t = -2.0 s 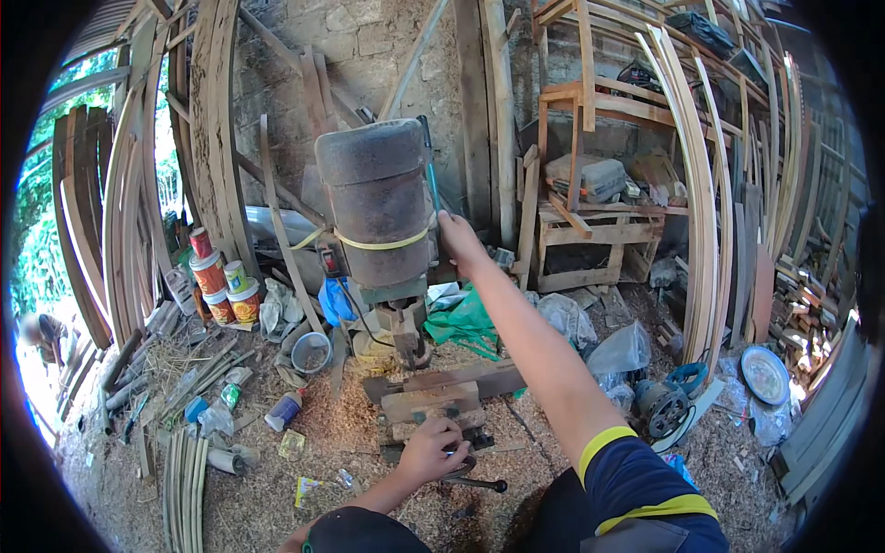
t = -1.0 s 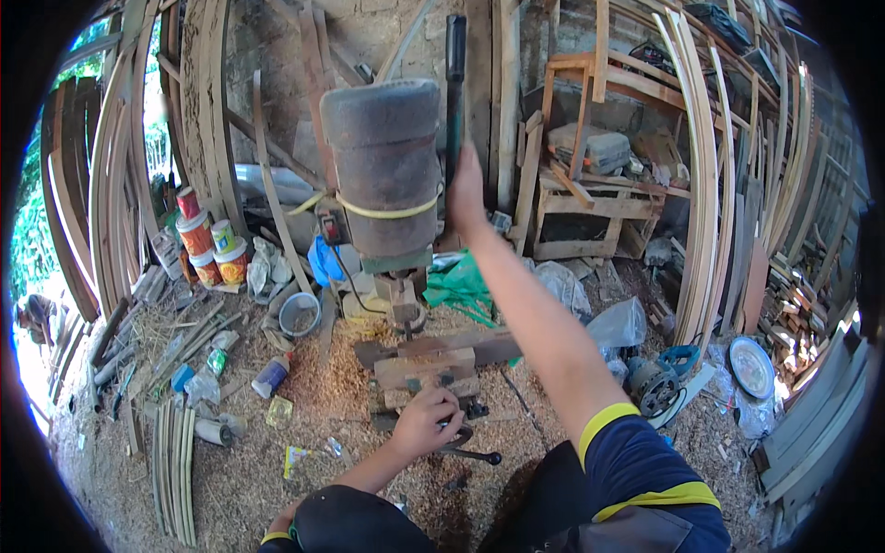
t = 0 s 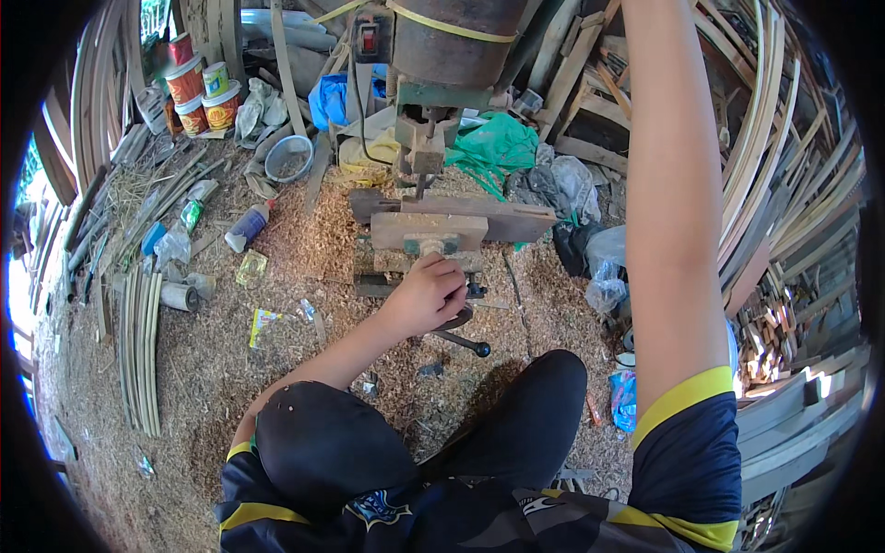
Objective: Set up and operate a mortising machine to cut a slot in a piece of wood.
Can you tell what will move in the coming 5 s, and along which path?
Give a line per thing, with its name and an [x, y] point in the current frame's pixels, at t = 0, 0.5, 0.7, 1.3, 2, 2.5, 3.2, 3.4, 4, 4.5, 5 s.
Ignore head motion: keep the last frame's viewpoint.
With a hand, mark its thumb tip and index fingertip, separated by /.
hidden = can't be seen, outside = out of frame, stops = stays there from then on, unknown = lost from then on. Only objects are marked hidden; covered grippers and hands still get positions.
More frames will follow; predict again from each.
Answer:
long green feed lever with black grip: [532, 35] [531, 48] [548, 44] [577, 10] [528, 32] hidden hidden hidden hidden hidden hidden
left hand: [460, 294]/[456, 291] [459, 293]/[456, 290] [456, 293]/[453, 290] [456, 296]/[448, 299] [452, 295]/[443, 300] stops

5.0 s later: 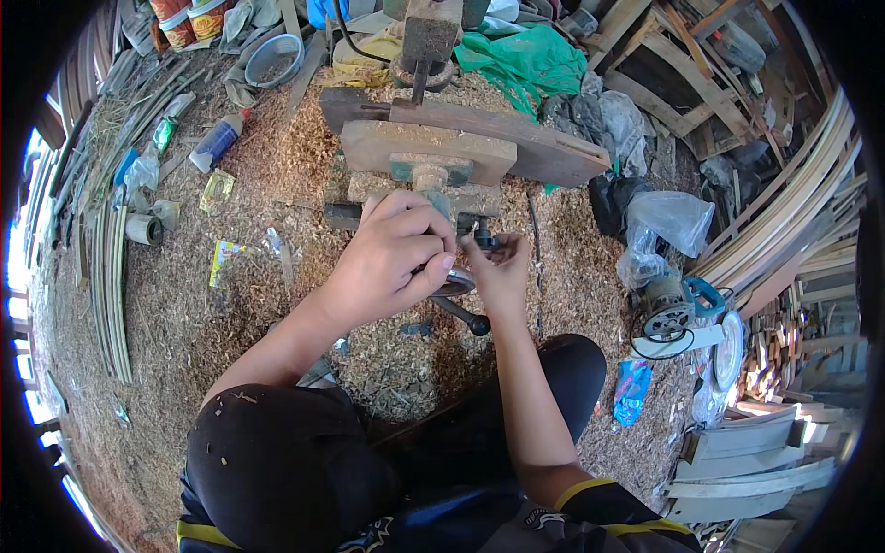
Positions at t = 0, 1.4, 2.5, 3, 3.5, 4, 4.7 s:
right hand: [472, 233]/[488, 234] [457, 244]/[483, 235] [464, 233]/[462, 240] [466, 237]/[473, 244] [472, 228]/[471, 241] [474, 236]/[471, 245] [460, 243]/[487, 250]

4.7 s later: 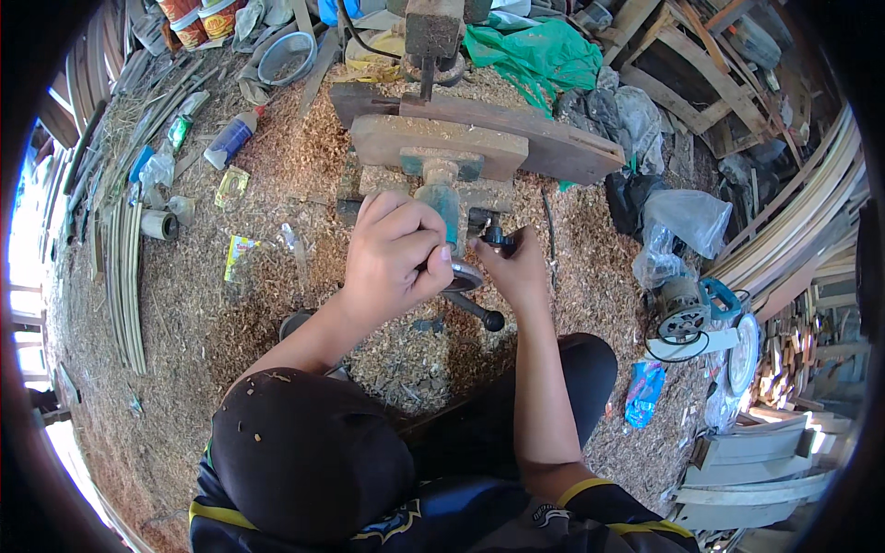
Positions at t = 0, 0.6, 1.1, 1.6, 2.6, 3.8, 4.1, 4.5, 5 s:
left hand: [439, 249]/[430, 253] [454, 269]/[435, 256] [457, 279]/[456, 255] [461, 272]/[450, 262] [453, 247]/[444, 248] [456, 250]/[442, 252] [449, 249]/[433, 255] [474, 269]/[470, 260] [464, 263]/[465, 258]
right hand: [475, 240]/[504, 247] [487, 228]/[507, 236] [484, 228]/[491, 235] [484, 230]/[492, 236] [495, 225]/[495, 230] [508, 224]/[519, 228] [502, 226]/[508, 229] [519, 213]/[517, 213] [643, 17]/[640, 5]

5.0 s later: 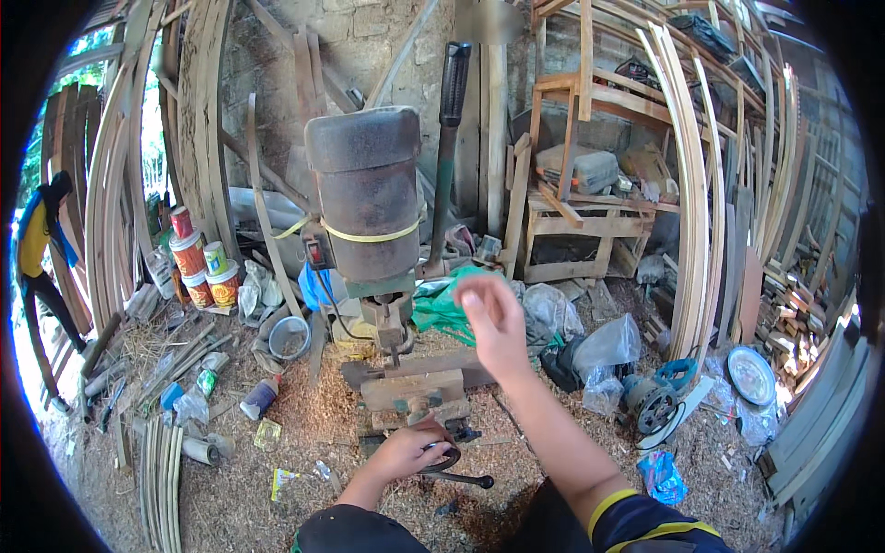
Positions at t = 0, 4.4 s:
long green feed lever with black grip: [447, 145] [442, 207]
right hand: [461, 296]/[461, 288] [459, 10]/[447, 52]

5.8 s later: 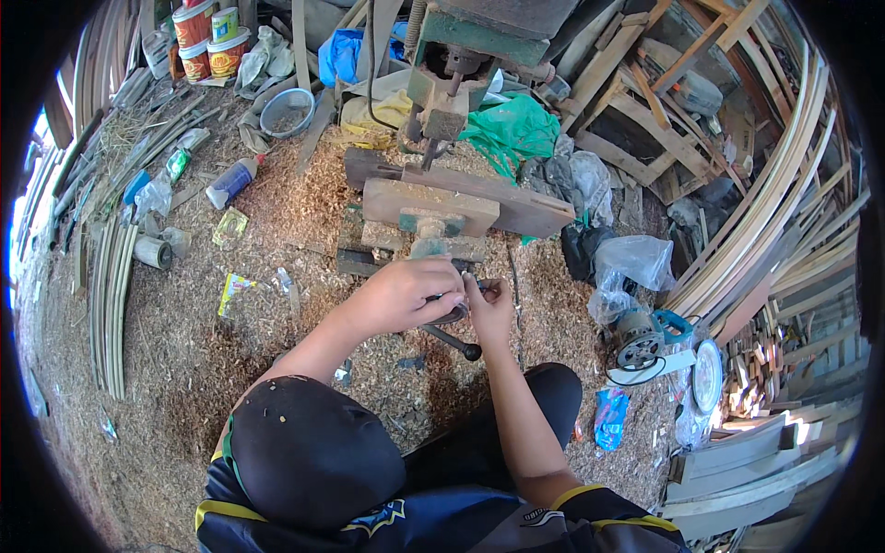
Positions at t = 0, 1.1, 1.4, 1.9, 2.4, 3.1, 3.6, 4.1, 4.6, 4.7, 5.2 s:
right hand: [465, 276]/[479, 283] [484, 274]/[458, 282] [477, 272]/[472, 282] [485, 276]/[462, 286] [482, 277]/[460, 280] [487, 273]/[465, 288] [476, 276]/[464, 283] [480, 274]/[472, 283] [479, 270]/[469, 283] stops

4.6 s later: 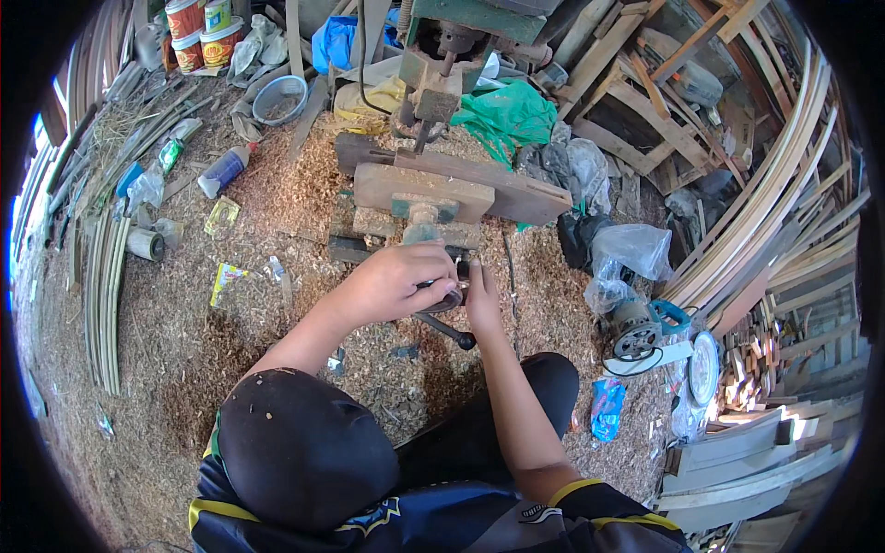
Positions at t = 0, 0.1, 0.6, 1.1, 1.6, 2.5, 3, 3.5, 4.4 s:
left hand: [448, 286]/[445, 283] [448, 286]/[446, 284] [444, 286]/[443, 283] [444, 282]/[444, 281] [436, 269]/[435, 269] [443, 279]/[442, 278] [444, 281]/[441, 278] stops
right hand: [473, 258]/[463, 270] [467, 259]/[463, 269] [468, 258]/[458, 269] [485, 256]/[498, 253] [573, 104]/[573, 87] unknown

